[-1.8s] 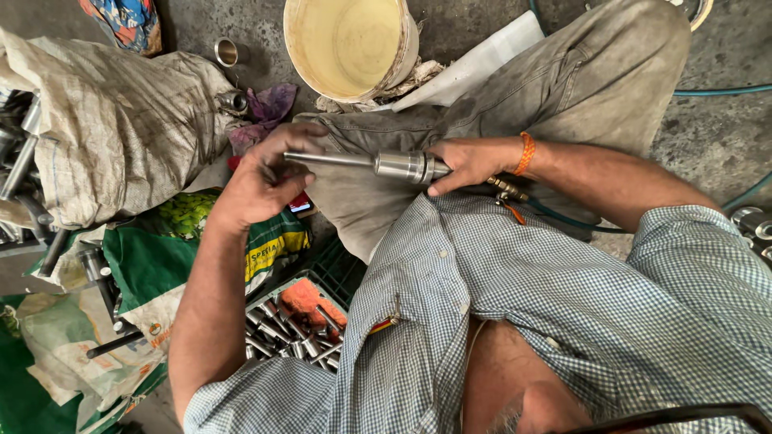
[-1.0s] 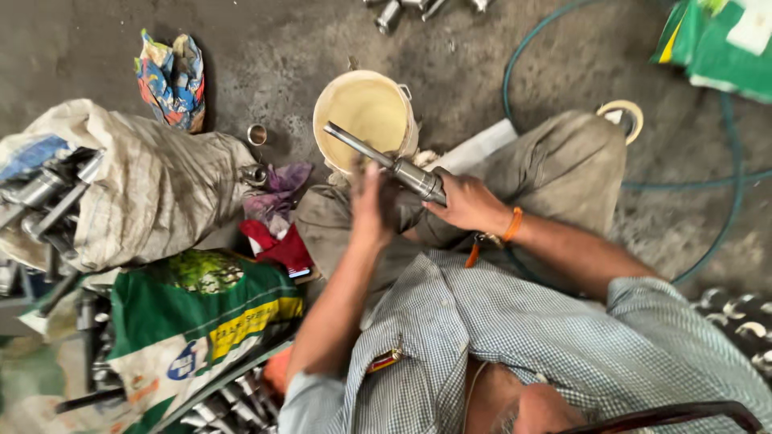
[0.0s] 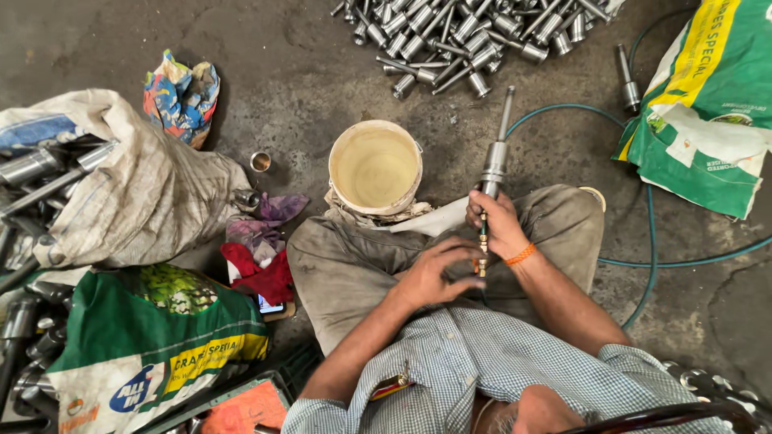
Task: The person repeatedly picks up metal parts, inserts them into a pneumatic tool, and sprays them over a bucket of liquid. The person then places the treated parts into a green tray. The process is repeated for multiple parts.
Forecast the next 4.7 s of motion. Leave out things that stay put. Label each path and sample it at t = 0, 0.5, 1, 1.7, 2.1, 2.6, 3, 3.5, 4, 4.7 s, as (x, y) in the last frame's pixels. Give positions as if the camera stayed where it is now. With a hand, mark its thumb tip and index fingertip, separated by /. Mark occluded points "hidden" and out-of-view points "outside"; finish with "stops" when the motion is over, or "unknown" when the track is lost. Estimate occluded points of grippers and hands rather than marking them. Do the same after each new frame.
pneumatic tool with valve and hose: (490, 188) (487, 209) (447, 249) (409, 227) (405, 225) (398, 220) (390, 214) (383, 207) (400, 195) (404, 174)
steel part with stem: (501, 139) (486, 153) (415, 198) (382, 188) (377, 185) (370, 181) (363, 177) (357, 173) (361, 169) (365, 163)
left hand: (478, 287)/(480, 260) (467, 245)/(464, 243) (435, 235)/(446, 243) (392, 215)/(427, 211) (394, 212)/(426, 215) (384, 203)/(419, 205) (372, 195)/(412, 199) (359, 186)/(411, 192) (368, 184)/(414, 181) (382, 186)/(413, 173)
right hand: (473, 194)/(476, 194) (471, 221)/(475, 222) (453, 260)/(450, 261) (432, 274)/(426, 234) (416, 277)/(415, 226) (409, 271)/(407, 221) (406, 265)/(401, 217) (397, 254)/(394, 207) (413, 223)/(418, 195) (436, 168)/(415, 179)

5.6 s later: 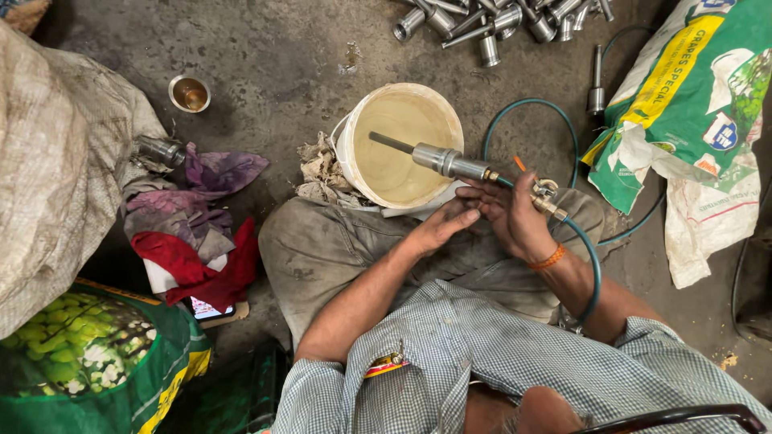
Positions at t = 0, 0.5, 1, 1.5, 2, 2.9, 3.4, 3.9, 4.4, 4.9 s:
pneumatic tool with valve and hose: (464, 168) (457, 163) (457, 170) (482, 248) (535, 290) (512, 253) (522, 265) (533, 258) (510, 235) (508, 225)
steel part with stem: (410, 149) (405, 146) (408, 150) (444, 194) (536, 228) (500, 202) (509, 211) (522, 203) (572, 156) hidden
left hand: (474, 214)/(487, 205) (473, 209)/(479, 201) (455, 200)/(480, 201) (459, 199)/(472, 213) (547, 270)/(547, 261) (523, 264)/(500, 219) (530, 266)/(503, 202) (537, 211)/(524, 183) (588, 140)/(575, 132) outside
right hand: (533, 172)/(468, 178) (517, 165)/(466, 166) (518, 177)/(467, 181) (499, 290)/(516, 263) (556, 308)/(529, 292) (497, 277)/(495, 254) (507, 286)/(507, 256) (524, 281)/(521, 242) (507, 260)/(502, 225) (511, 248)/(504, 215)

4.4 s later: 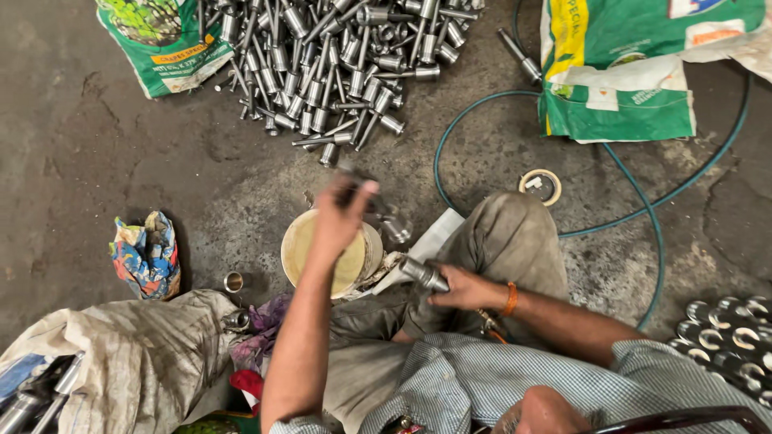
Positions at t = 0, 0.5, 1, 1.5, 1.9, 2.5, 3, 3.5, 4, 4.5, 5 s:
pneumatic tool with valve and hose: (427, 277) (420, 269) (425, 270) (436, 226) (438, 227) (427, 255) (420, 269) (419, 329) (428, 335) (426, 320) (427, 320)
steel part with stem: hidden hidden hidden hidden outside outside outside (333, 339) (345, 364) (355, 339) (362, 332)
left hand: (374, 191)/(368, 189) outside (305, 280)/(304, 265) outside outside outside outside (332, 327)/(333, 326) (333, 366)/(333, 337) (321, 344)/(326, 330) (328, 336)/(328, 327)
right hand: (429, 303)/(418, 271) (427, 291)/(416, 261) (426, 294)/(420, 266) (435, 252)/(448, 256) (440, 239)/(457, 251) (428, 272)/(443, 279) (422, 291)/(428, 287) (425, 349)/(417, 319) (435, 359)/(423, 345) (430, 345)/(417, 329) (430, 346)/(417, 329)

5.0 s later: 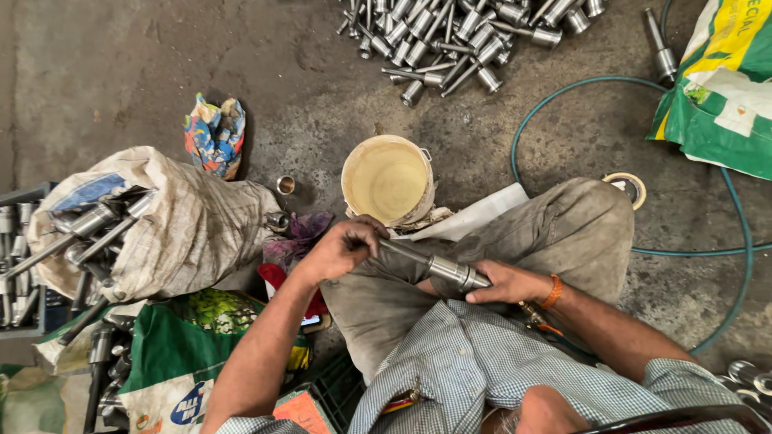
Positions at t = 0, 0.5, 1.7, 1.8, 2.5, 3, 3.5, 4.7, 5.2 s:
pneumatic tool with valve and hose: (472, 278) (476, 276) (509, 219) (510, 219) (459, 249) (412, 222) (405, 216) (405, 204) (408, 186)
steel part with stem: (420, 258) (419, 248) (505, 165) (505, 164) (414, 198) (384, 188) (377, 187) (371, 180) (380, 177)
left hand: (379, 254)/(382, 246) (389, 239)/(389, 224) (496, 300)/(495, 281) (491, 279)/(485, 268) (422, 226)/(433, 237) (403, 208)/(413, 207) (396, 205)/(410, 202) (381, 192)/(408, 188) (398, 194)/(425, 185)
right hand: (468, 302)/(457, 284) (470, 298)/(462, 281) (493, 229)/(498, 225) (492, 231)/(500, 226) (467, 264)/(465, 254) (433, 263)/(421, 229) (425, 250)/(413, 221) (412, 235)/(418, 202) (425, 187)/(425, 181)

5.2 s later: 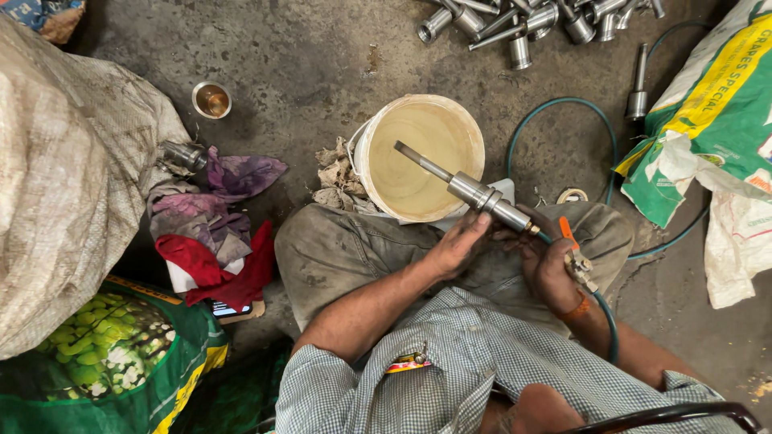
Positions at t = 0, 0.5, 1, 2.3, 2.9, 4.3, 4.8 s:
pneumatic tool with valve and hose: (507, 213) (507, 197) (497, 188) (478, 170) (511, 195) (543, 274) (541, 286)
steel part with stem: (444, 175) (445, 167) (435, 159) (424, 151) (448, 165) (556, 226) (544, 238)
left hand: (484, 217)/(505, 206) (490, 229)/(503, 192) (487, 230)/(497, 190) (471, 210)/(487, 173) (479, 214)/(504, 197) (609, 265)/(586, 254) (585, 284)/(561, 223)
right hand: (569, 243)/(518, 208) (579, 211)/(500, 212) (574, 199)/(497, 206) (542, 175)/(486, 190) (589, 220)/(516, 205) (533, 298)/(520, 281) (530, 303)/(536, 267)

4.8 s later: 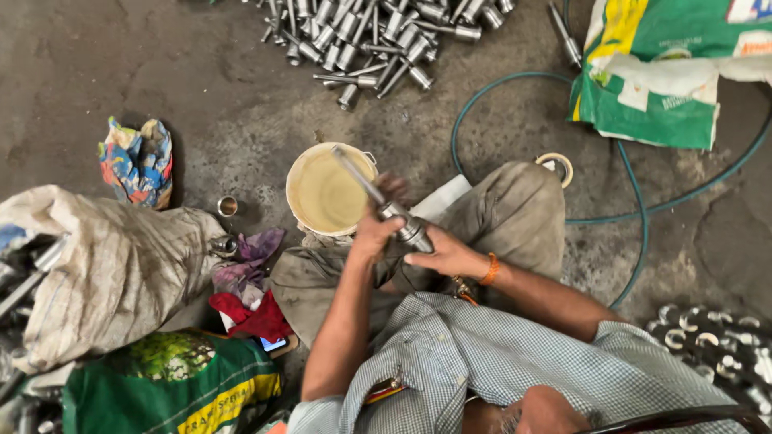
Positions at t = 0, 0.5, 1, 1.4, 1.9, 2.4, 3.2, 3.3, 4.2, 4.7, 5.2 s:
pneumatic tool with valve and hose: (417, 236) (418, 233) (427, 218) (442, 200) (435, 198) (460, 185) (459, 183) (459, 183) (397, 296) (409, 311) (412, 314)
steel part with stem: (374, 193) (376, 187) (391, 164) (432, 133) hidden hidden hidden hidden hidden hidden hidden
steel part with stem: hidden hidden hidden hidden hidden hidden outside outside (303, 312) (343, 306) (349, 308)
left hand: (402, 214)/(389, 177) (408, 208)/(389, 168) (417, 182)/(413, 173) (450, 141)/(442, 143) (400, 8)/outside (215, 368)/(209, 367) outside outside (295, 310)/(284, 307) (337, 306)/(334, 288) (313, 310)/(310, 306)
right hand: (409, 253)/(406, 221) (409, 247)/(411, 219) (416, 234)/(422, 205) (428, 216)/(434, 193) (423, 217)/(429, 195) (450, 208)/(456, 202) (458, 194)/(470, 200) (450, 198)/(464, 204) (401, 313)/(401, 290) (408, 329)/(403, 320) (410, 336)/(410, 321)

